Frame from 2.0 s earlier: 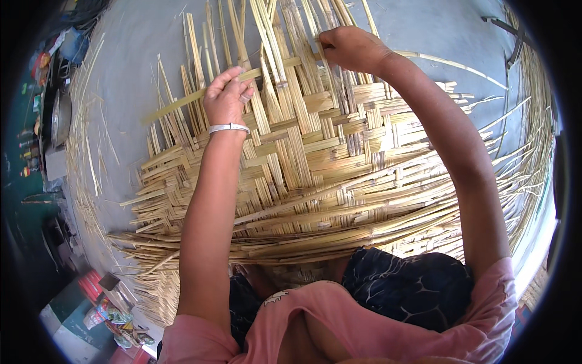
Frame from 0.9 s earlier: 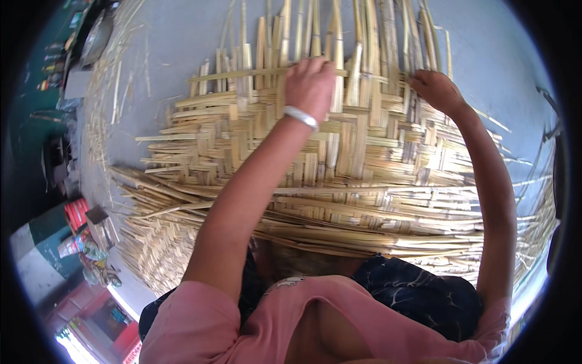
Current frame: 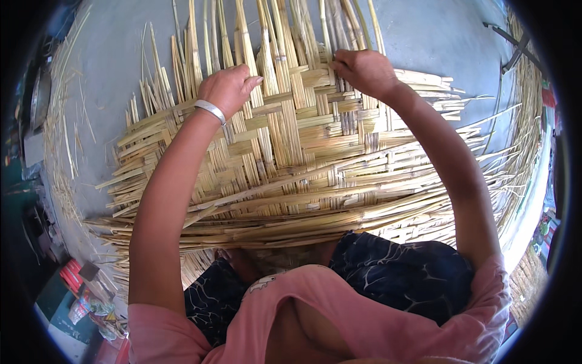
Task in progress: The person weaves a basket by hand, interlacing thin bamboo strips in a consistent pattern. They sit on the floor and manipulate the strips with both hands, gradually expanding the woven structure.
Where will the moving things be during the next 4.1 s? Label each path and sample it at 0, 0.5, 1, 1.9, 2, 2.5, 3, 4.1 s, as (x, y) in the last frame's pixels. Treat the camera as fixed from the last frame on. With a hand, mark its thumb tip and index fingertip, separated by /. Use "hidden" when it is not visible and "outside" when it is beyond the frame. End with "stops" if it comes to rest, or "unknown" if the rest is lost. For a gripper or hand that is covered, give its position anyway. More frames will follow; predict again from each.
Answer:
long flat yellow-green bamboo strip: (296, 71) (290, 70) (251, 82) (261, 73) (262, 73) (255, 72) (257, 85) (208, 87)
left hand: (260, 79)/(239, 85) (258, 78)/(237, 79) (192, 102)/(190, 96) (235, 58)/(222, 53) (232, 56)/(223, 54) (205, 56)/(206, 47) (208, 97)/(213, 95) (184, 87)/(180, 80)
right hand: (335, 63)/(344, 64) (331, 64)/(339, 64) (252, 80)/(247, 77) (251, 66)/(256, 66) (252, 67)/(256, 66) (249, 73)/(247, 68) (262, 84)/(251, 80) (199, 92)/(206, 87)

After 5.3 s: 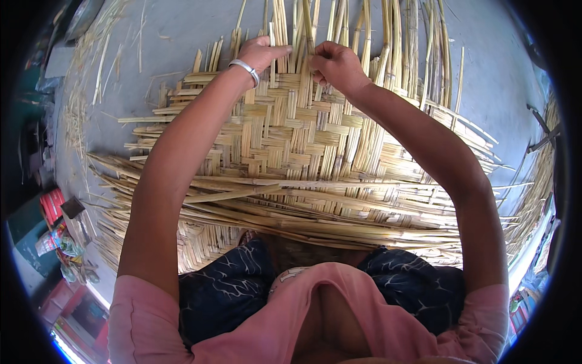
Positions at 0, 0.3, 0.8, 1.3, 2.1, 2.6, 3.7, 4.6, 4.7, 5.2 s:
long flat yellow-green bamboo strip: (317, 67) (313, 65) (318, 66) (318, 66) (313, 69) (312, 69) (307, 73) (378, 83) (385, 83) (398, 85)
left hand: (293, 48)/(285, 51) (293, 50)/(284, 55) (294, 41)/(285, 49) (294, 53)/(284, 53) (260, 58)/(261, 54) (270, 85)/(262, 64) (283, 86)/(285, 78) (276, 88)/(293, 70) (288, 86)/(296, 71) (428, 104)/(429, 94)
right hand: (310, 59)/(310, 63) (307, 63)/(305, 60) (310, 62)/(313, 63) (311, 63)/(311, 63) (312, 67)/(306, 63) (313, 80)/(304, 64) (304, 87)/(304, 56) (442, 112)/(443, 104) (462, 113)/(456, 110) (461, 117)/(454, 114)

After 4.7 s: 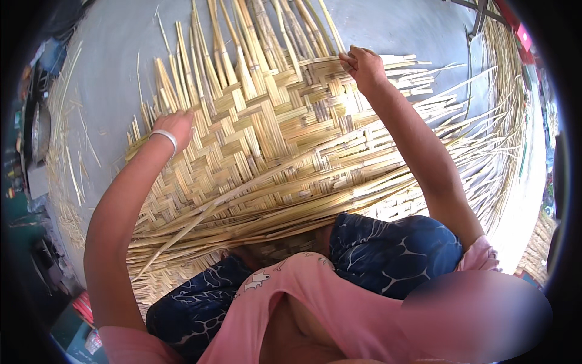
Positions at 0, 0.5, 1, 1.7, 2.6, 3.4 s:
long flat yellow-green bamboo strip: (266, 74) (278, 67) (271, 73) (276, 73) (274, 71) (250, 81)
left hand: (190, 127)/(192, 112) (311, 64)/(309, 55) (303, 52)/(299, 56) (308, 56)/(306, 57) (280, 107)/(277, 91) (211, 209)/(199, 197)
right hand: (350, 48)/(348, 49) (356, 51)/(348, 53) (323, 45)/(324, 37) (341, 36)/(338, 33) (360, 67)/(358, 57) (324, 148)/(326, 142)

